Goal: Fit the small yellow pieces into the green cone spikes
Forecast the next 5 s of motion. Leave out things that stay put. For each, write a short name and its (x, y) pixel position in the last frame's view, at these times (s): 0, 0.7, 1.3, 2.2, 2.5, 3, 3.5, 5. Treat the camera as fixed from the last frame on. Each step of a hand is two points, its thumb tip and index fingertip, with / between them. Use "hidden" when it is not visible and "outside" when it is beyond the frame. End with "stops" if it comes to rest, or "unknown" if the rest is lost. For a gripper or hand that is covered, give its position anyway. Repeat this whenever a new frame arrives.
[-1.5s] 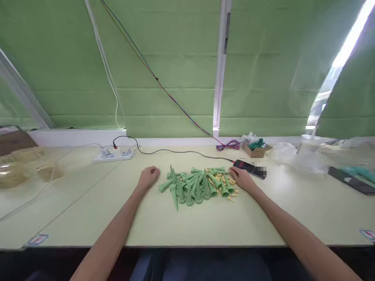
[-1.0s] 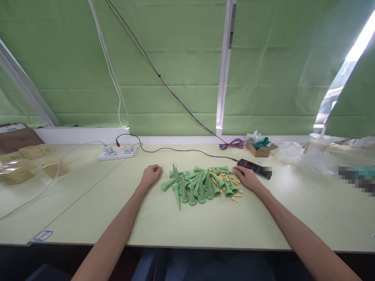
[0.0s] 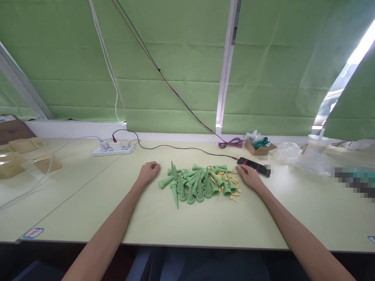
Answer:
green cone spike: (230, 183) (230, 183) (230, 183) (230, 183) (226, 181) (220, 177) (218, 181) (210, 182)
left hand: (160, 166)/(159, 170) (160, 166)/(159, 170) (160, 166)/(159, 170) (198, 186)/(201, 191) (221, 219)/(213, 224) (212, 203)/(206, 206) (215, 192)/(211, 191) (216, 186)/(211, 190)
right hand: (238, 167)/(235, 168) (237, 168)/(235, 169) (239, 165)/(236, 165) (208, 189)/(209, 190) (212, 185)/(218, 191) (221, 176)/(225, 181) (221, 177)/(224, 184) (223, 177)/(215, 178)

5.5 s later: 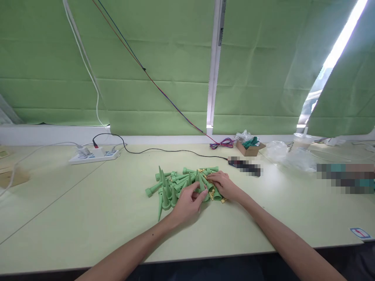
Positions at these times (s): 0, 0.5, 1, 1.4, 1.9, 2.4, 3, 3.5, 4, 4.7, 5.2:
green cone spike: (202, 186) (202, 184) (199, 182) (198, 182) (196, 182) (198, 183) (200, 185) (199, 185) (199, 185) (202, 190) (205, 195)
left hand: (208, 190)/(207, 194) (207, 189)/(203, 190) (203, 184)/(204, 191) (202, 185)/(201, 190) (201, 185)/(199, 188) (203, 187)/(200, 187) (204, 190)/(202, 190) (203, 189)/(202, 190) (203, 189)/(200, 192) (204, 193)/(208, 191) (203, 198)/(210, 187)
right hand: (214, 180)/(205, 181) (212, 181)/(207, 183) (212, 178)/(214, 179) (212, 180)/(210, 181) (212, 183)/(209, 185) (211, 185)/(207, 186) (211, 185)/(207, 188) (210, 184)/(207, 189) (207, 187)/(207, 193) (208, 187)/(217, 198) (210, 183)/(214, 195)

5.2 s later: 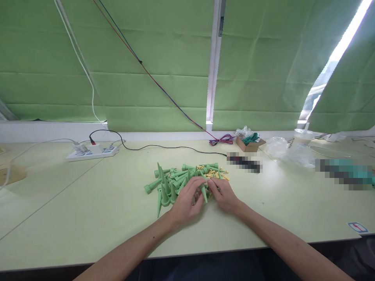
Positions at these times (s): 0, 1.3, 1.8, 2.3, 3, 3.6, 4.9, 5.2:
green cone spike: (204, 191) (206, 185) (209, 179) (205, 185) stops
left hand: (202, 195)/(209, 183) (205, 190)/(199, 197) (203, 188)/(203, 184) (199, 181)/(201, 201) (206, 192)/(211, 189) (204, 190)/(208, 193) (207, 193)/(197, 198) (208, 192)/(199, 195)
right hand: (208, 180)/(213, 192) (213, 180)/(219, 191) (216, 176)/(219, 189) (213, 181)/(215, 191) stops

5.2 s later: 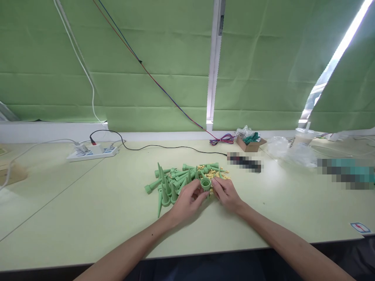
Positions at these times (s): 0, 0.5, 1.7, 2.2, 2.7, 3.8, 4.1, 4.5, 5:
left hand: (208, 192)/(200, 195) (201, 180)/(204, 201) (206, 192)/(205, 193) (204, 187)/(200, 200) (204, 184)/(205, 205) (209, 196)/(203, 201) (208, 190)/(203, 194) (202, 181)/(206, 206) (203, 185)/(202, 199)
right hand: (213, 181)/(219, 194) (214, 181)/(217, 192) (212, 180)/(218, 193) (215, 177)/(217, 188) (211, 183)/(212, 192) (213, 181)/(218, 197) (215, 179)/(217, 192) (213, 182)/(213, 192) (214, 186)/(210, 190)

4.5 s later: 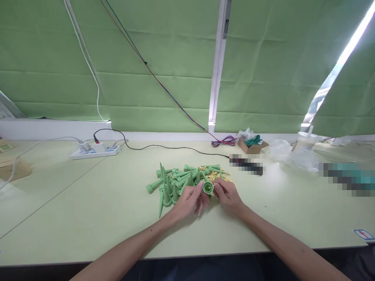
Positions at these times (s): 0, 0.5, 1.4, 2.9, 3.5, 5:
left hand: (204, 182)/(208, 207) (204, 186)/(203, 200) (206, 192)/(212, 188) (210, 191)/(201, 198) (209, 194)/(204, 196) (211, 197)/(209, 195)
right hand: (215, 183)/(214, 193) (215, 187)/(212, 191) (214, 182)/(219, 197) (215, 185)/(218, 197) (215, 181)/(219, 199) (215, 183)/(220, 200)

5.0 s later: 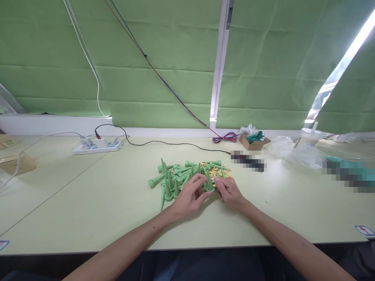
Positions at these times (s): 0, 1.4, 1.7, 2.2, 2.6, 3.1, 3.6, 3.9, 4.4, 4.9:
left hand: (212, 192)/(210, 190) (209, 184)/(202, 192) (209, 185)/(202, 191) (212, 190)/(200, 191) (210, 188)/(207, 181) (204, 178)/(206, 199) (211, 190)/(208, 193) (210, 189)/(212, 187) (204, 179)/(202, 196) (210, 185)/(203, 193)

